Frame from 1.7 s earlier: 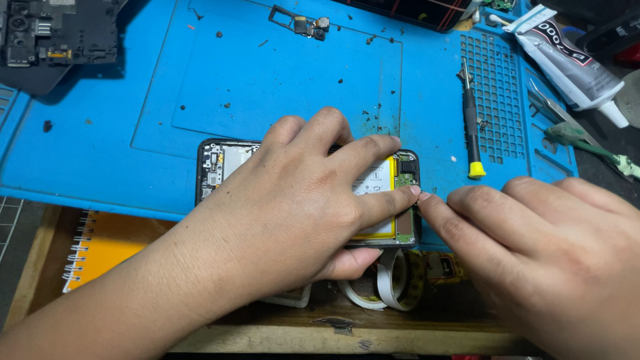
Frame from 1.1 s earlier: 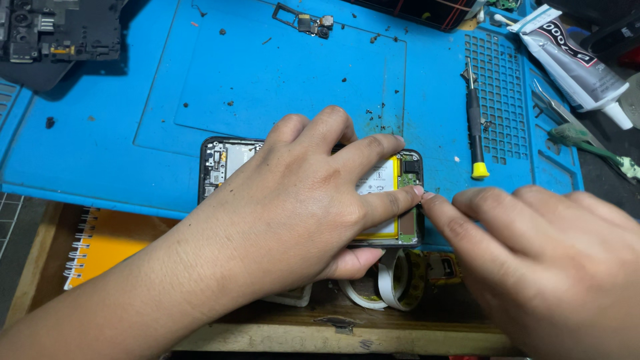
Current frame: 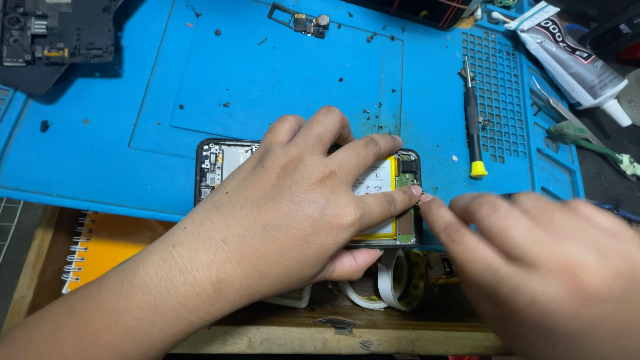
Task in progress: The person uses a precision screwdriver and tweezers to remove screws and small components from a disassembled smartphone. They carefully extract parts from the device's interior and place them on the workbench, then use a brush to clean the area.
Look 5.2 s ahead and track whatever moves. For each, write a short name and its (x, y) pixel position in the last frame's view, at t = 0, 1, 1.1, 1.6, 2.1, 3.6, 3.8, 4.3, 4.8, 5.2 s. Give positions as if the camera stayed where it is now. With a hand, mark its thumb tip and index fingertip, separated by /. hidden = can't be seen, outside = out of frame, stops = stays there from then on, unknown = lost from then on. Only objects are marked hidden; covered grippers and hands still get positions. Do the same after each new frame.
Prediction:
opened black smartphone: (308, 193) (313, 190) (312, 191) (310, 192) (310, 194) (314, 194) (313, 193) (312, 191) (317, 193) (335, 199)
long flat metal pry tool: hidden (508, 163) (511, 156) (595, 136) (551, 168) stops
left hand: (368, 260)/(409, 197) (376, 254)/(412, 185) (371, 252)/(408, 187) (373, 259)/(416, 190) (369, 260)/(413, 192) (371, 258)/(411, 193) (378, 239)/(398, 211) (391, 238)/(400, 215) (383, 237)/(422, 208) (421, 220)/(452, 174)
right hand: (467, 257)/(430, 195) (508, 168)/(486, 130) (523, 169)/(493, 122) (575, 127)/(577, 109) (539, 186)/(549, 148) (506, 226)/(483, 196) (482, 228)/(457, 193) (445, 232)/(425, 197) (447, 193)/(441, 162) (457, 231)/(451, 171)

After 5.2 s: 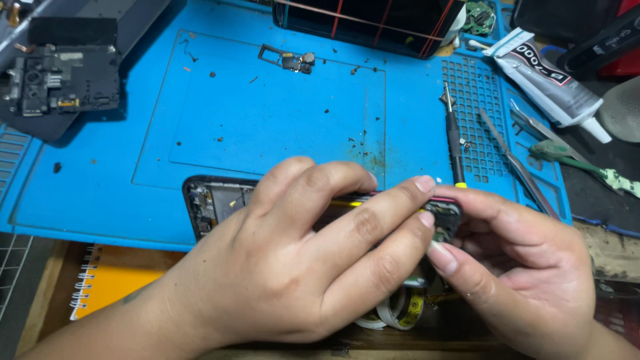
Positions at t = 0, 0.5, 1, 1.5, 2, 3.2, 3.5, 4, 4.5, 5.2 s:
opened black smartphone: (320, 230) (333, 239) stops
left hand: (395, 255)/(420, 211) (401, 266)/(421, 246) (400, 270)/(419, 242) (397, 265)/(413, 241) (401, 273)/(423, 244) (409, 271)/(407, 263) (406, 269)/(400, 264) (379, 322)/(413, 248) (389, 305)/(415, 249) (405, 282)/(412, 259)
right hand: (443, 256)/(434, 197) (452, 248)/(430, 218) (450, 242)/(431, 215) (449, 240)/(429, 212) (444, 235)/(425, 206) (452, 233)/(429, 211) (454, 233)/(434, 216) (447, 236)/(427, 211) (438, 240)/(422, 217) (439, 235)/(422, 214)

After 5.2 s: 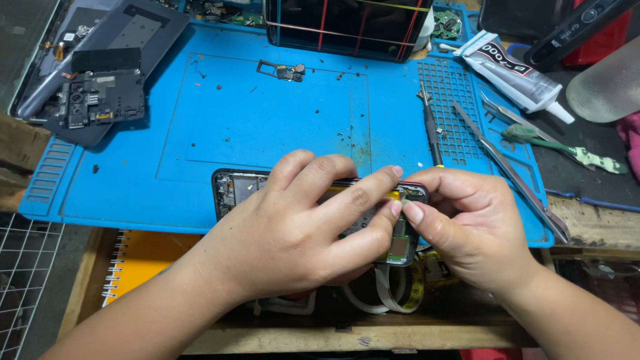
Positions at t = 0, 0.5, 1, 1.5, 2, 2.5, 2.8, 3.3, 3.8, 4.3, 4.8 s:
opened black smartphone: (319, 217) (338, 217) (341, 219) (347, 212) (358, 220) (358, 226) (355, 219) (338, 217) (343, 216) (386, 190) (371, 190)
left hand: (375, 237)/(377, 215) (366, 293)/(435, 192) (343, 225)/(299, 110) (321, 224)/(303, 174) (325, 236)/(286, 195) (325, 240)/(289, 197) (326, 235)/(291, 188) (303, 242)/(285, 245) (303, 236)/(289, 251) (263, 145)/(280, 116) (318, 201)/(303, 175)
right hand: (412, 209)/(397, 195) (420, 215)/(407, 189) (431, 207)/(418, 174) (437, 200)/(426, 171) (431, 208)/(432, 185) (420, 217)/(428, 184) (418, 218)/(424, 169) (432, 224)/(437, 218) (433, 222)/(442, 219) (438, 198)/(444, 171) (434, 189)/(445, 159)

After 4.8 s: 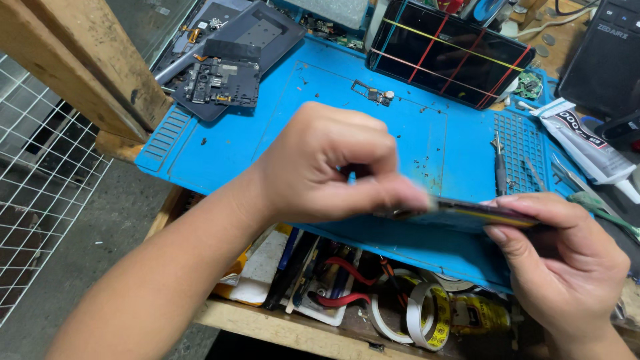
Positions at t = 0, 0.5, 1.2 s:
opened black smartphone: (445, 210) (452, 219) (437, 254)
left hand: (412, 201)/(401, 179) (413, 221)/(400, 214) (335, 42)/outside
right hand: (496, 228)/(512, 202) (484, 233)/(500, 213) (479, 281)/(460, 249)

